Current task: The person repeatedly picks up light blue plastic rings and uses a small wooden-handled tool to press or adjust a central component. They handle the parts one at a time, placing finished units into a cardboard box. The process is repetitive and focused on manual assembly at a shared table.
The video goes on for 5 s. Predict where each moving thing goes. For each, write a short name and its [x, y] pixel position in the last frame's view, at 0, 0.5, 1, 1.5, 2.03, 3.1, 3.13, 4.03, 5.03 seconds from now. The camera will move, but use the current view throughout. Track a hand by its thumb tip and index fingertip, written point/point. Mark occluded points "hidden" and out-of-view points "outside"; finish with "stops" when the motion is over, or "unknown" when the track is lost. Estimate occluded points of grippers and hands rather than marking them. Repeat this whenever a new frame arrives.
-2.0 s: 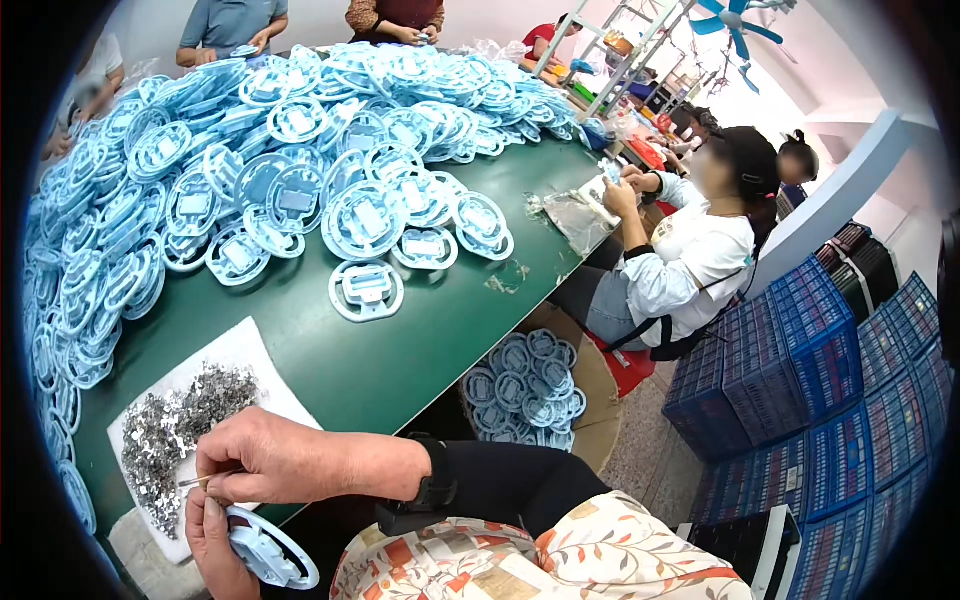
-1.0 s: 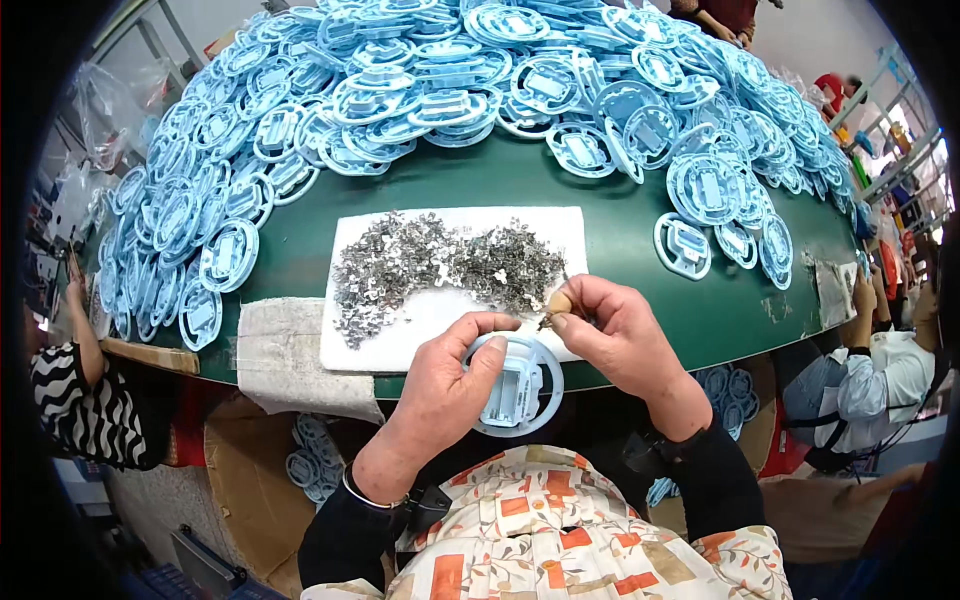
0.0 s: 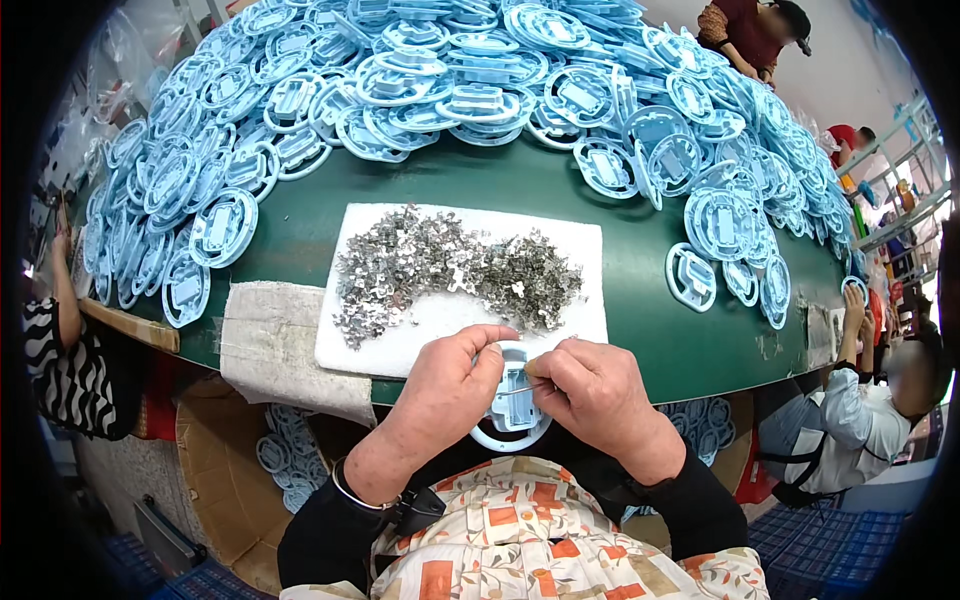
light blue plastic ring: [510, 396] [518, 403] [537, 430] [475, 392] [430, 386] [267, 459] [277, 458] hidden hidden
light blue plastic ring: [480, 103] [480, 103] [480, 103] [480, 103] [480, 103] [480, 103] [480, 103] [485, 117] [631, 288]
small thin metal tool: [523, 388] [567, 354] [595, 363] [541, 347] hidden hidden hidden hidden [654, 292]
left hand: [495, 351]/[510, 340] [497, 362]/[518, 349] [520, 410]/[537, 362] [470, 358]/[529, 360] [407, 371]/[517, 366] [246, 449]/[264, 445] [250, 452]/[265, 449] [468, 126]/[476, 104] [590, 323]/[641, 251]
right hand: [544, 382]/[541, 373] [554, 371]/[549, 350] [560, 375]/[547, 378] [515, 384]/[522, 348] [559, 359]/[545, 356] [641, 324]/[628, 333] [641, 323]/[627, 333] [621, 341]/[609, 339] [641, 304]/[612, 282]

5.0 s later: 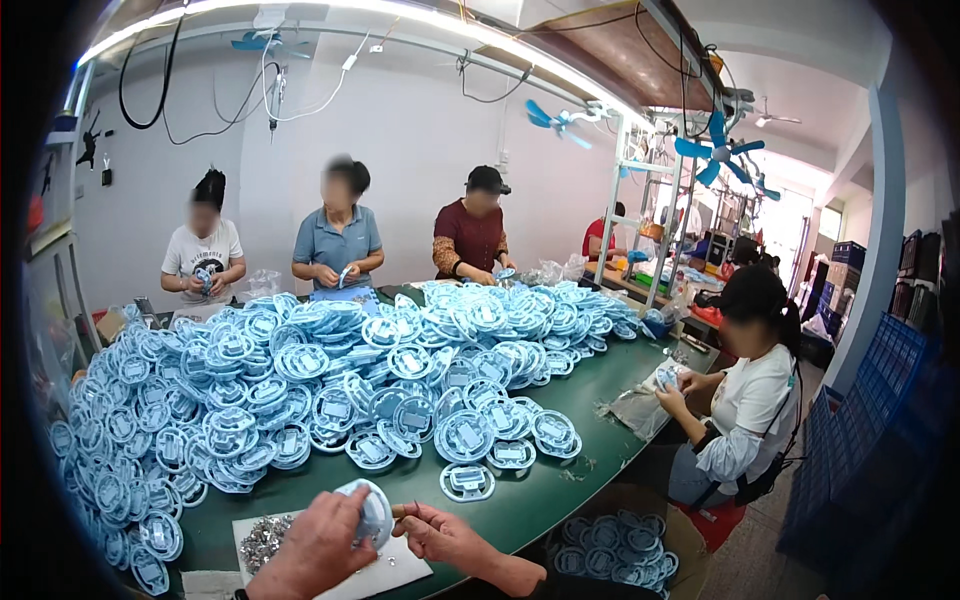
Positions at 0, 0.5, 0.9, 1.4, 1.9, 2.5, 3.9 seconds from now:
light blue plastic ring: [365, 516] [370, 537] [373, 564] outside outside outside [360, 598]
small thin metal tool: [415, 508] [421, 508] [417, 533] [414, 561] [354, 554] [346, 550] [361, 580]
left hand: [369, 541]/[366, 496] [334, 541]/[319, 509] [346, 562]/[356, 554] outside [344, 597]/[352, 594] [352, 576]/[370, 579] [347, 580]/[357, 568]
right hand: [406, 519]/[390, 515] [405, 523]/[393, 525] [407, 549]/[398, 555] [399, 573]/[397, 567] [353, 561]/[354, 554] [351, 558]/[348, 557] [372, 581]/[371, 575]

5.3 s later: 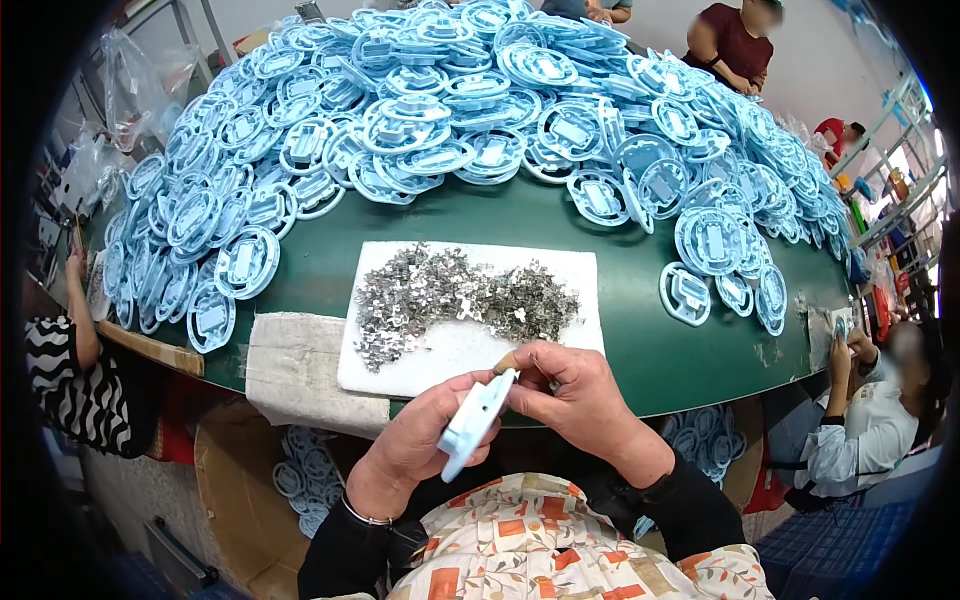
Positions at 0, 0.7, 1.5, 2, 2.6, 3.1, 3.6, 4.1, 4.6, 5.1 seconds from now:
light blue plastic ring: [474, 423] [476, 451] [466, 415] [456, 422] [458, 437] [480, 430] [478, 416] stops
small thin metal tool: [537, 378] [440, 335] [501, 295] [449, 328] [503, 341] [535, 361] [511, 386] [494, 380] hidden hidden
left hand: [468, 393]/[505, 382] [448, 432]/[470, 399] [434, 399]/[453, 368] [431, 402]/[450, 377] [441, 380]/[465, 376] [489, 389]/[493, 382] [467, 365]/[468, 358] stops
right hand: [504, 396]/[502, 372] [451, 344]/[443, 327] [481, 323]/[488, 323] [456, 346]/[456, 330] [476, 353]/[475, 350] [505, 379]/[512, 376] [506, 396]/[507, 388] [503, 394]/[499, 377] [537, 411]/[496, 386] [537, 417]/[498, 385]

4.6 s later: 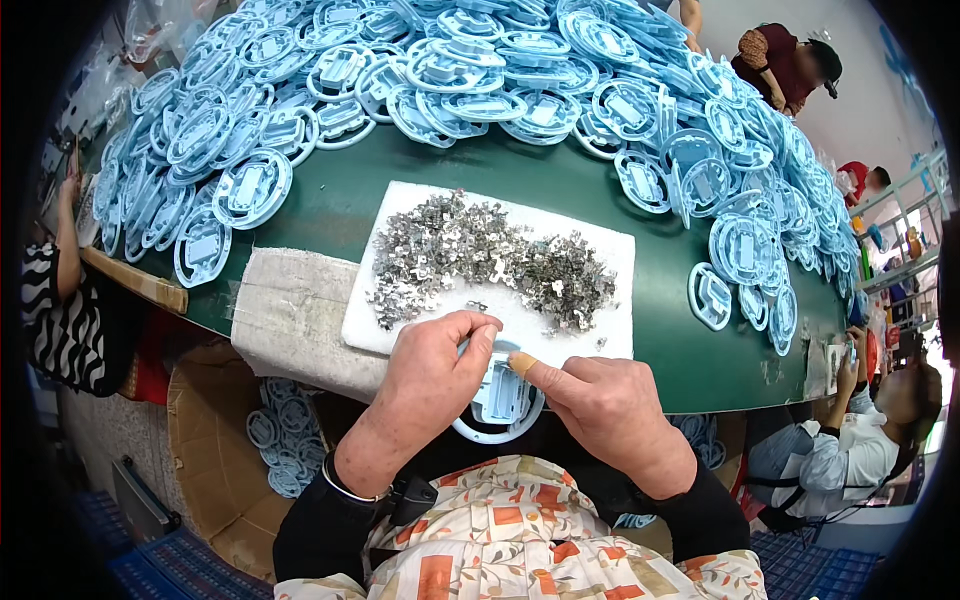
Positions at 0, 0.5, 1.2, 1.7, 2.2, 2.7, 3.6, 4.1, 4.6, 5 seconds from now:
light blue plastic ring: [498, 391] [497, 393] [499, 390] [541, 401] [512, 386] [518, 380] [544, 420] [563, 421] [552, 426] [549, 405]
small thin metal tool: hidden hidden hidden [573, 339] [568, 352] [596, 329] [632, 296] [603, 364] [626, 337] [636, 325]
left hand: [490, 330]/[490, 327] [490, 331]/[489, 326] [486, 325]/[492, 327] [511, 374]/[532, 336] [522, 388]/[557, 364] [512, 361]/[540, 333] [548, 364]/[557, 373] [586, 351]/[591, 362] [582, 370]/[577, 378] [558, 365]/[564, 358]
right hand: [559, 394]/[522, 361] [559, 401]/[525, 360] [561, 385]/[536, 353] [576, 362]/[556, 351] [550, 383]/[555, 380] [540, 460]/[556, 404] [620, 317]/[626, 308] [607, 373]/[610, 362] [606, 361]/[601, 356] [614, 363]/[610, 366]

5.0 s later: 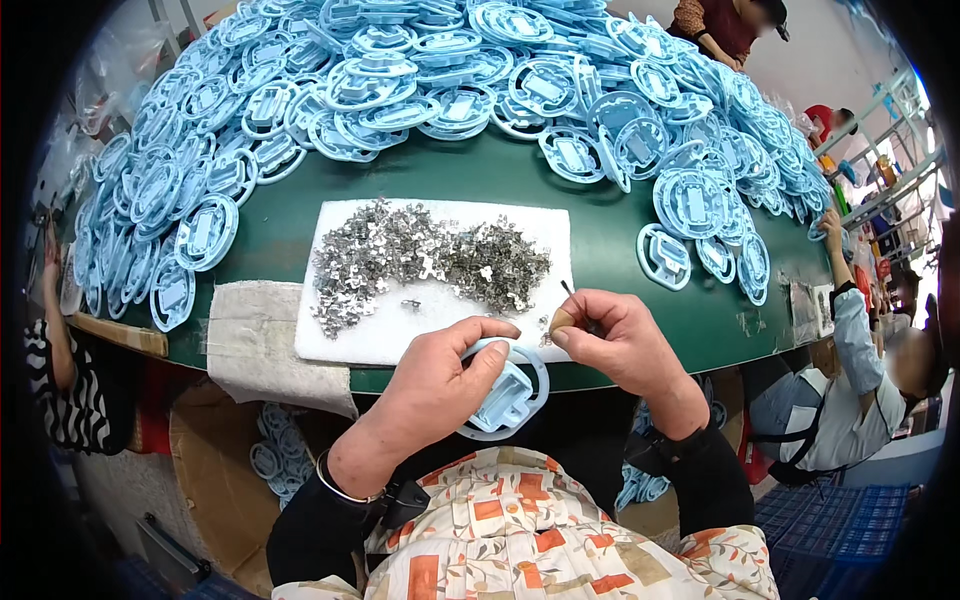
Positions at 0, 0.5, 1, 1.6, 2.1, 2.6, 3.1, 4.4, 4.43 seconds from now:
light blue plastic ring: [498, 390] [489, 381] [472, 423] [446, 431] [433, 407] [427, 398] [429, 378] stops
small thin metal tool: [571, 297] [570, 328] [560, 278] [414, 306] [404, 300] [407, 302] [472, 344] hidden hidden
left hand: [498, 350]/[508, 342] [474, 338]/[495, 328] [465, 386]/[488, 383] [437, 394]/[460, 391] [415, 369]/[439, 359] [407, 360]/[430, 346] [402, 337]/[423, 324] stops
right hand: [555, 339]/[553, 343] [550, 348]/[552, 342] [555, 298]/[559, 291] [433, 311]/[435, 299] [425, 307]/[433, 298] [428, 301]/[436, 294] [466, 352]/[463, 340] [487, 366]/[456, 335] [487, 366]/[455, 336]

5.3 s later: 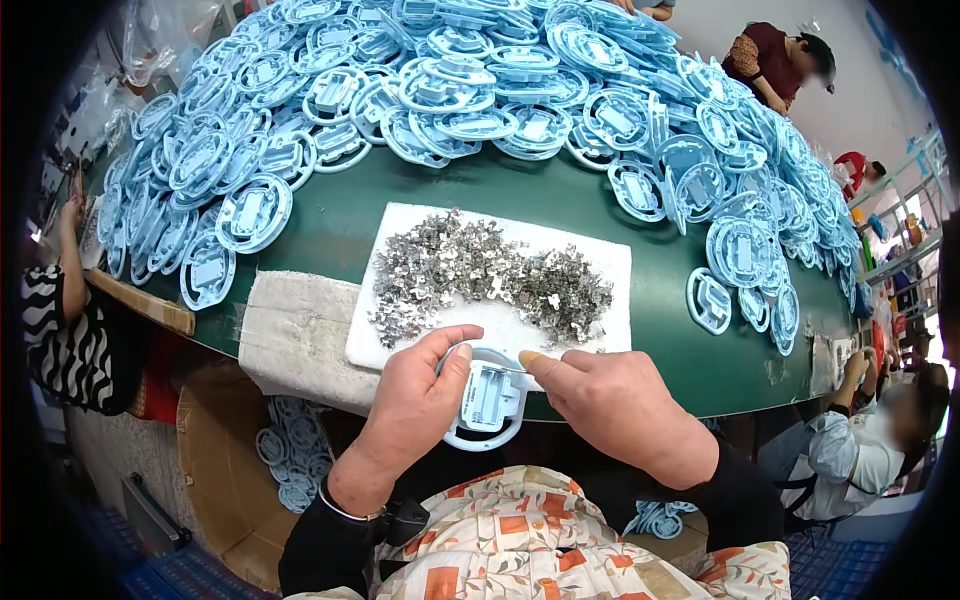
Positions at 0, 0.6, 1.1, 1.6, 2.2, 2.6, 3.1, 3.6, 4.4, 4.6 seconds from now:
light blue plastic ring: [482, 396] [542, 418] [482, 402] [466, 340] [540, 405] [519, 389] [512, 380] [513, 376] [297, 432] [279, 445]
small thin metal tool: hidden [561, 357] hidden hidden [573, 353] [547, 321] [518, 286] [571, 292] hidden hidden
left hand: [465, 352]/[478, 341] [516, 397]/[536, 354] [499, 400]/[526, 349] [487, 366]/[485, 331] [507, 367]/[522, 341] [509, 355]/[521, 344] [495, 337]/[507, 338] [495, 332]/[508, 330] [258, 410]/[270, 402] [251, 422]/[257, 415]
right hand: [559, 391]/[535, 357] [572, 379]/[557, 369] [530, 423]/[520, 381] [544, 431]/[545, 381] [579, 400]/[573, 393] [618, 330]/[611, 319] [529, 299]/[526, 287] [573, 310]/[572, 298] [652, 345]/[648, 342] [673, 349]/[667, 347]

